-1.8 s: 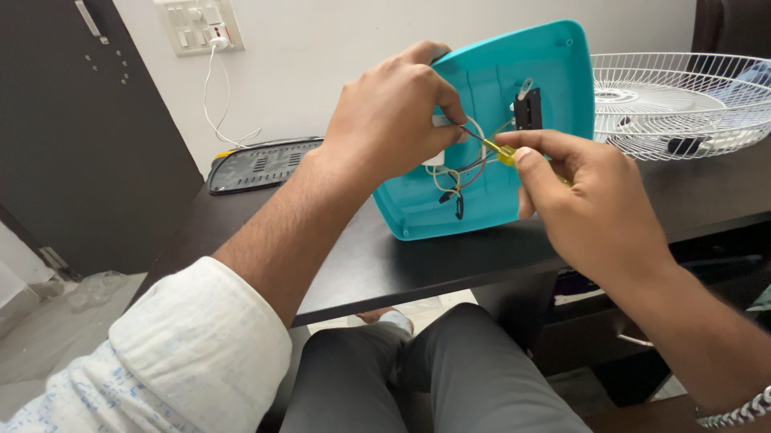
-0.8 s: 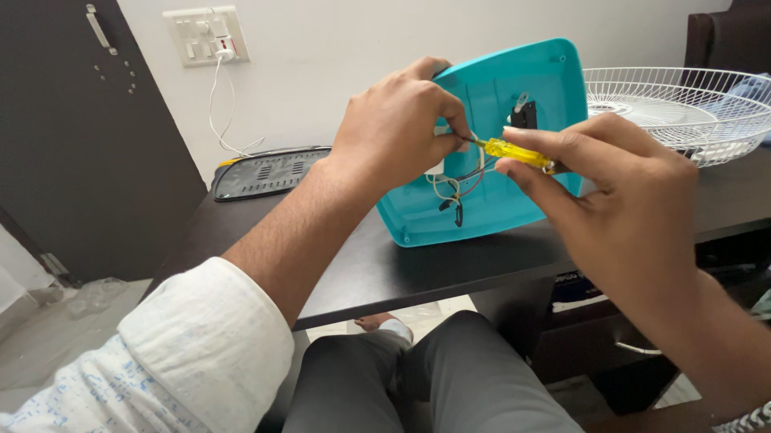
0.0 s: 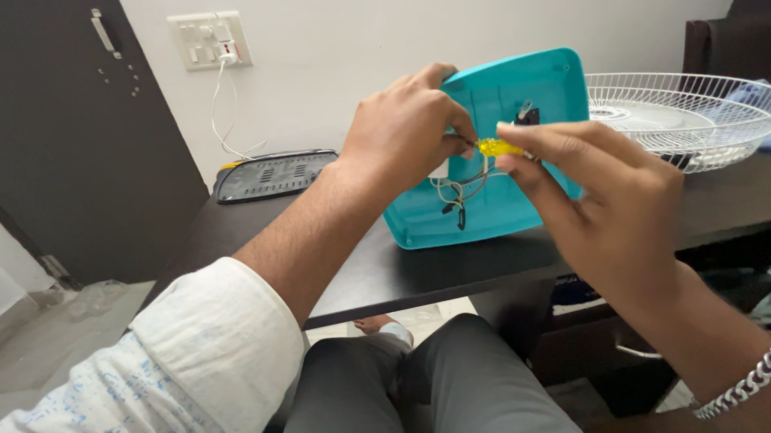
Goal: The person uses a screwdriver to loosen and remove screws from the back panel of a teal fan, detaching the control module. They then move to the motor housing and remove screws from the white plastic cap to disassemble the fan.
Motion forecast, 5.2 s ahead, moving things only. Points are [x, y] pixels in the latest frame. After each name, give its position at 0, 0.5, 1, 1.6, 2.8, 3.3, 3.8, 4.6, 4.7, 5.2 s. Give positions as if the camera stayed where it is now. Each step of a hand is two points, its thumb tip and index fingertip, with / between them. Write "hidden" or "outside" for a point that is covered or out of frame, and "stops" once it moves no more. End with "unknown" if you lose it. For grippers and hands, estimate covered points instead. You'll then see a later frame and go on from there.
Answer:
yellow-handled screwdriver: [496, 148] [502, 144] [508, 140] [490, 149] [509, 145] [507, 138] [505, 132] stops
teal fan base: [496, 152] [492, 152] [489, 152] [491, 153] [490, 152] [486, 152] [483, 145] [490, 143] [489, 142] [483, 141]
right hand: [505, 166]/[508, 127] [491, 198]/[476, 175] [516, 146]/[537, 112] [513, 177]/[497, 156] [563, 148]/[535, 132] [570, 98]/[545, 148] [549, 136]/[518, 123] [548, 152]/[502, 172] [553, 148]/[510, 185] [556, 137]/[523, 125]

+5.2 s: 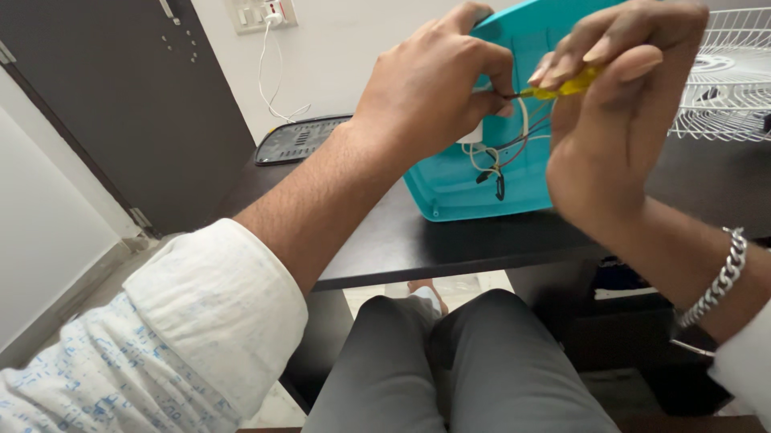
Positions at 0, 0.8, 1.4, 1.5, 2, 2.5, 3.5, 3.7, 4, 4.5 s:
yellow-handled screwdriver: [557, 88] [520, 105] [603, 133] [591, 142] [582, 114] [685, 83] [606, 59] [571, 81] [525, 161] [478, 229]
teal fan base: [530, 106] [535, 105] [538, 106] [539, 107] [540, 115] [543, 117] [548, 112] [555, 113] [562, 111] [562, 111]
white cylindrical capacitor: [472, 133] [478, 135] [480, 138] [482, 138] [483, 140] [486, 140] [483, 233] stops
left hand: [505, 113]/[503, 93] [503, 107]/[503, 90] [497, 114]/[508, 97] [499, 114]/[508, 98] [510, 111]/[503, 97] [519, 110]/[499, 96] [551, 93]/[521, 75] [543, 82]/[527, 62] [531, 40]/[513, 23] [315, 130]/[316, 122]
right hand: [625, 96]/[581, 83] [640, 119]/[574, 118] [570, 118]/[577, 95] [552, 112]/[576, 91] [534, 124]/[572, 95] [606, 99]/[643, 90] [564, 68]/[599, 85] [530, 88]/[576, 87] [486, 170]/[523, 154] [451, 235]/[488, 228]

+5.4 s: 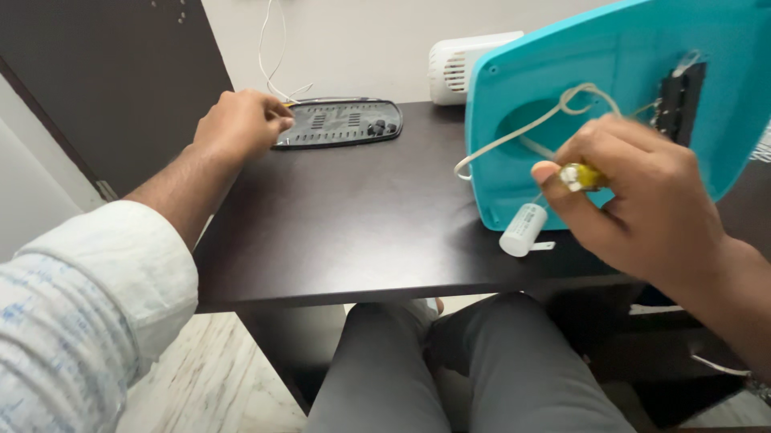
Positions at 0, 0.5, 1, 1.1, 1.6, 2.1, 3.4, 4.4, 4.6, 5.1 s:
yellow-handled screwdriver: [578, 177] [686, 148] outside outside [765, 221] [763, 218] [745, 192] [759, 210] [757, 210] [754, 221]
teal fan base: [612, 113] [612, 113] [612, 113] [603, 112] [591, 109] [588, 106] [586, 111] [592, 108] stops
left hand: [291, 126]/[291, 119] outside [668, 137]/[699, 81] [655, 151]/[687, 86] [644, 176]/[696, 104] [632, 171]/[683, 105] [671, 177]/[670, 179] [677, 182]/[673, 182] [675, 178]/[678, 177] [677, 175]/[683, 177]
right hand: [539, 176]/[566, 179] [634, 163]/[667, 134] [761, 218]/outside outside [752, 215]/outside [746, 222]/[764, 202] [763, 196]/outside [718, 220]/[755, 191] [737, 223]/[756, 192] [736, 225]/outside

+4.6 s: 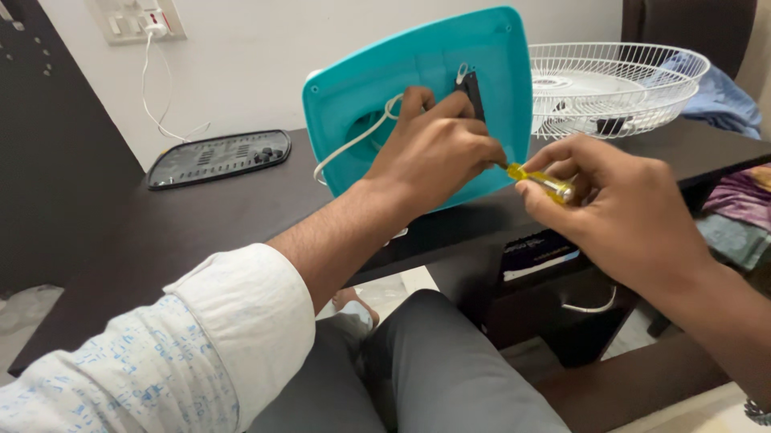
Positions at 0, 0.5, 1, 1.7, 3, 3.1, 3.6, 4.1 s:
yellow-handled screwdriver: [536, 180] [538, 189] [542, 191] [515, 180] [523, 173] [531, 178] [558, 174] [557, 189]
teal fan base: [423, 113] [424, 117] [426, 116] [428, 122] [445, 125] [444, 126] [445, 123] [436, 124]
right hand: [525, 193]/[535, 167] [527, 195]/[552, 182] [529, 191]/[544, 178] [523, 177]/[506, 189] [535, 185]/[528, 183] [546, 191]/[539, 186] [553, 154]/[515, 169] [552, 157]/[525, 179]

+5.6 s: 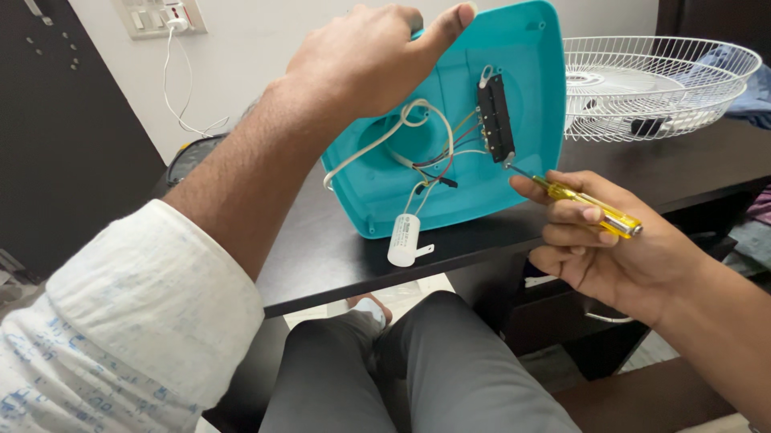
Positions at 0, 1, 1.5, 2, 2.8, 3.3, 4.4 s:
yellow-handled screwdriver: [581, 202] [580, 207] [579, 224] [590, 217] [534, 226] [553, 209] [571, 201]
left hand: [465, 21]/[410, 52] [466, 20]/[429, 47] [473, 21]/[417, 70] unknown
right hand: [562, 177]/[519, 191] [550, 178]/[518, 199] [538, 199]/[541, 209] [541, 196]/[555, 204] [558, 212]/[518, 239] [569, 235]/[535, 234] [571, 223]/[569, 185]

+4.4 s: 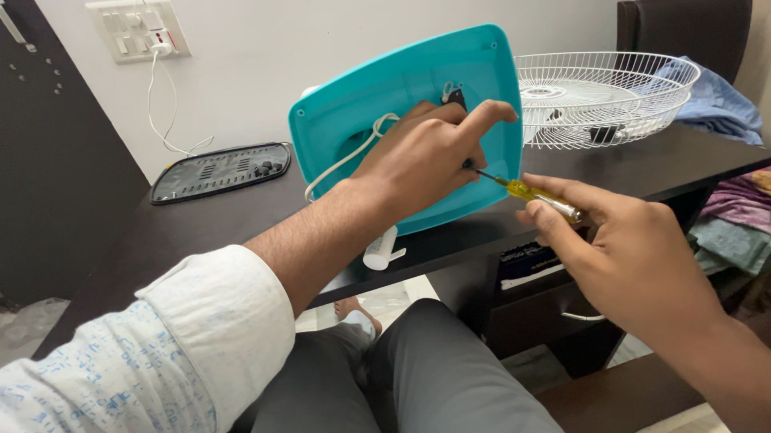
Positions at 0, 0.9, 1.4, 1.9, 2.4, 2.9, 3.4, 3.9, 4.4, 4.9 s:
yellow-handled screwdriver: [534, 195] [516, 199] [516, 191] [525, 188] [512, 195] [520, 185] [515, 195] [516, 196] [520, 187] [580, 168]
left hand: [481, 171]/[510, 119] [486, 175]/[506, 150] [486, 188]/[508, 160] [479, 186]/[483, 176] [480, 184]/[478, 179] [481, 191]/[487, 178] [478, 190]/[481, 178] [479, 192]/[477, 177] [472, 190]/[485, 174] [478, 185]/[489, 169]
right hand: [533, 214]/[532, 181] [532, 200]/[519, 200] [539, 205]/[524, 189] [537, 204]/[549, 181] [540, 212]/[532, 185] [551, 214]/[548, 183] [540, 224]/[540, 185] [537, 230]/[528, 187] [560, 227]/[538, 208] [632, 129]/[617, 120]

